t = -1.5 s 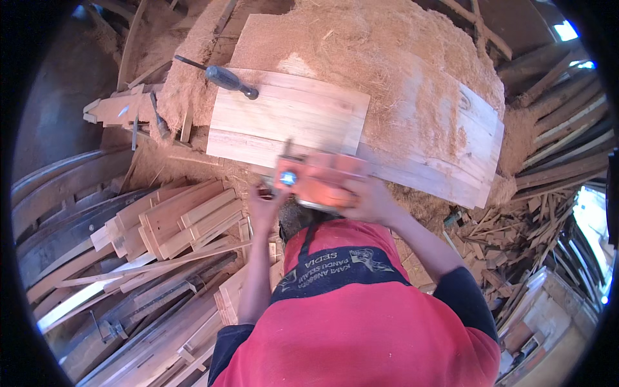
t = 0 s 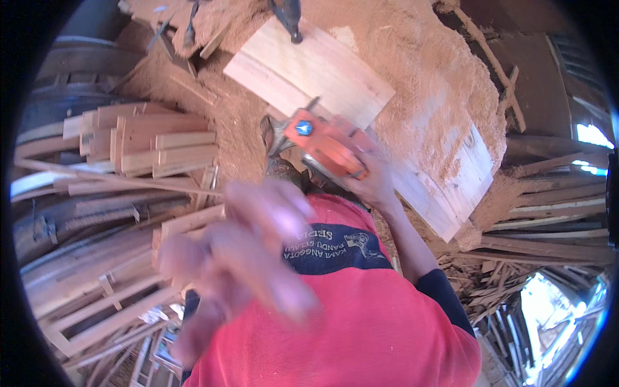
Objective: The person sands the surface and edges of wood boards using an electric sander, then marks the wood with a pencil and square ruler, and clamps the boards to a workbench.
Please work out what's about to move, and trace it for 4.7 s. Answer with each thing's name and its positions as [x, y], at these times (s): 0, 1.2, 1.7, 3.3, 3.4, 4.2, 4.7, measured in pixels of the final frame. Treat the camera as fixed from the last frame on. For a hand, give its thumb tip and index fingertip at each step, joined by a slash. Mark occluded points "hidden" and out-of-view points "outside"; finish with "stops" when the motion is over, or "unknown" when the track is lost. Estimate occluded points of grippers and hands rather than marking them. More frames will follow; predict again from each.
orange electric planer: [327, 148] [352, 167] [350, 165] [240, 74] [249, 80] [313, 128] [250, 78]
left hand: [196, 352]/[175, 228] outside outside [214, 71]/[208, 72] [222, 74]/[214, 75] [284, 120]/[254, 110] [220, 71]/[208, 71]
right hand: [340, 172]/[346, 150] [370, 190]/[377, 181] [372, 189]/[379, 181] [249, 87]/[256, 76] [259, 92]/[266, 81] [336, 150]/[336, 137] [254, 89]/[259, 80]

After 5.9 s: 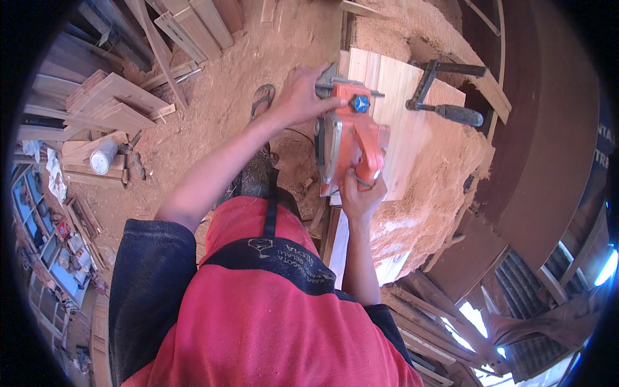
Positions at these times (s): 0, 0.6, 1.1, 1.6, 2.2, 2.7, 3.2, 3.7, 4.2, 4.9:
orange electric planer: [354, 138] [362, 81] [343, 201] [357, 111] [348, 145] [344, 178] [355, 91] [338, 198] [361, 58] [342, 182]
left hand: [344, 103]/[330, 65] [349, 43]/[336, 20] [335, 173]/[320, 131] [346, 73]/[329, 39] [340, 108]/[328, 73] [334, 143]/[318, 104] [344, 47]/[331, 24] [329, 171]/[317, 142] [350, 11]/[336, 0] [330, 149]/[318, 120]
right hand: [351, 172]/[358, 162] [362, 105]/[370, 103] [338, 235]/[343, 229] [357, 144]/[364, 135] [339, 179]/[357, 164] [335, 215]/[344, 207] [353, 117]/[364, 106] [327, 235]/[338, 230] [358, 75]/[366, 72] [332, 219]/[341, 213]

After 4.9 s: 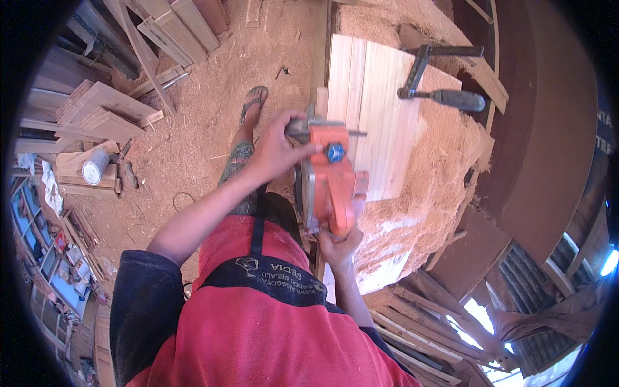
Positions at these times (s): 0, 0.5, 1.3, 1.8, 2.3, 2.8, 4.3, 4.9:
orange electric planer: [331, 182] [341, 55] [339, 124] [343, 118] [329, 197] [343, 40] [333, 176] [335, 139]
left hand: [316, 146]/[302, 115] [326, 10]/outside [326, 83]/[308, 57] [323, 72]/[309, 50] [316, 165]/[301, 136] outside [317, 136]/[305, 108] [321, 97]/[304, 77]
right hand: [322, 223]/[332, 216] [341, 78]/[351, 70] [330, 166]/[340, 157] [331, 152]/[348, 139] [321, 234]/[330, 230] [339, 55]/[351, 48] [323, 213]/[336, 204] [323, 180]/[336, 174]

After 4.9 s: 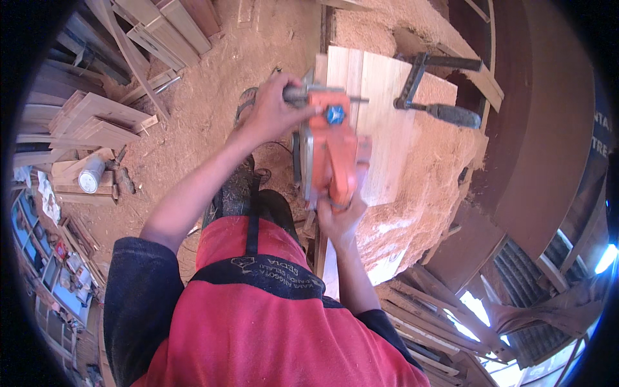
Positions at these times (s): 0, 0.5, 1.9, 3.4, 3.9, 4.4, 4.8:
orange electric planer: [331, 151] [336, 82] [328, 207] [325, 230] [335, 116] [333, 142] [324, 225]
left hand: [316, 109]/[298, 88] [323, 36]/[301, 23] [316, 174]/[300, 148] [313, 206]/[297, 175] [320, 75]/[302, 46] [317, 101]/[303, 67] [313, 203]/[300, 169]
right hand: [321, 192]/[333, 185] [332, 110]/[345, 103] [324, 237]/[332, 232] [319, 262]/[326, 255] [328, 157]/[339, 145] [329, 183]/[339, 173] [319, 262]/[325, 254]

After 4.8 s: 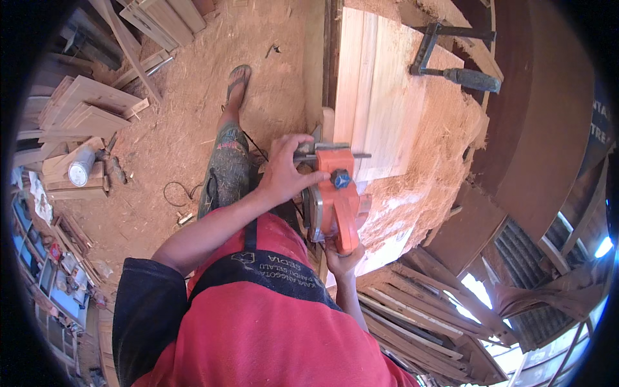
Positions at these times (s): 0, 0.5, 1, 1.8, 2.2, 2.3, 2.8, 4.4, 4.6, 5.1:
orange electric planer: [336, 199] [357, 58] [349, 156] [359, 84] [361, 67] [354, 128] [349, 172] [358, 101] [364, 34] [358, 207]
left hand: [324, 175]/[309, 138] [336, 6]/outside [330, 117]/[318, 86] [338, 32]/[323, 7] [344, 18]/outside [336, 82]/[324, 53] [332, 135]/[317, 101] [338, 52]/[325, 26] outside [316, 155]/[313, 135]
right hand: [329, 241]/[336, 232] [354, 81]/[362, 72] [338, 193]/[349, 184] [354, 110]/[362, 98] [359, 92]/[368, 88] [348, 158]/[358, 150] [339, 215]/[344, 208] [350, 136]/[355, 127] [365, 39]/[366, 37] [375, 250]/[377, 230]

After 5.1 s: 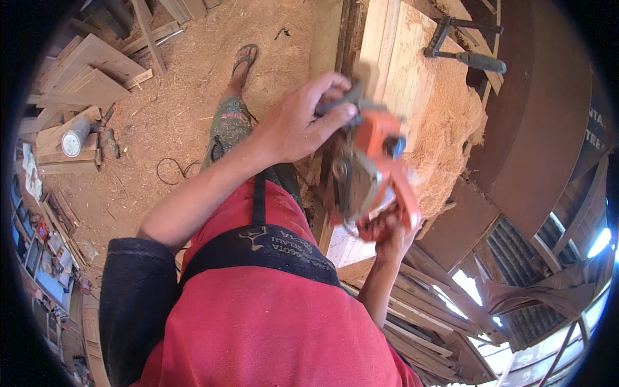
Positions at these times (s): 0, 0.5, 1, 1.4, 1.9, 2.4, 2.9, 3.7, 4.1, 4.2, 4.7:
orange electric planer: [372, 172] [374, 249] [375, 242] [384, 244] stops
dark metal F-clamp: [454, 44] [454, 44] [454, 44] [454, 44] [454, 44] [468, 44] [469, 40] [433, 49] [433, 54] [432, 51] outside
left hand: [347, 102]/[342, 86] [357, 51]/[355, 39] outside outside outside outside outside [450, 43]/[442, 36] [448, 42]/[445, 40] [446, 35]/[444, 33] outside
right hand: [391, 214]/[391, 197] [382, 269]/[381, 268] [378, 251]/[380, 252] [389, 258]/[396, 270] [466, 99]/[474, 110] [493, 39]/[482, 42] [491, 44]/[480, 52] [480, 52]/[476, 62] [477, 59]/[482, 66] [470, 59]/[478, 68] [400, 124]/[410, 124]

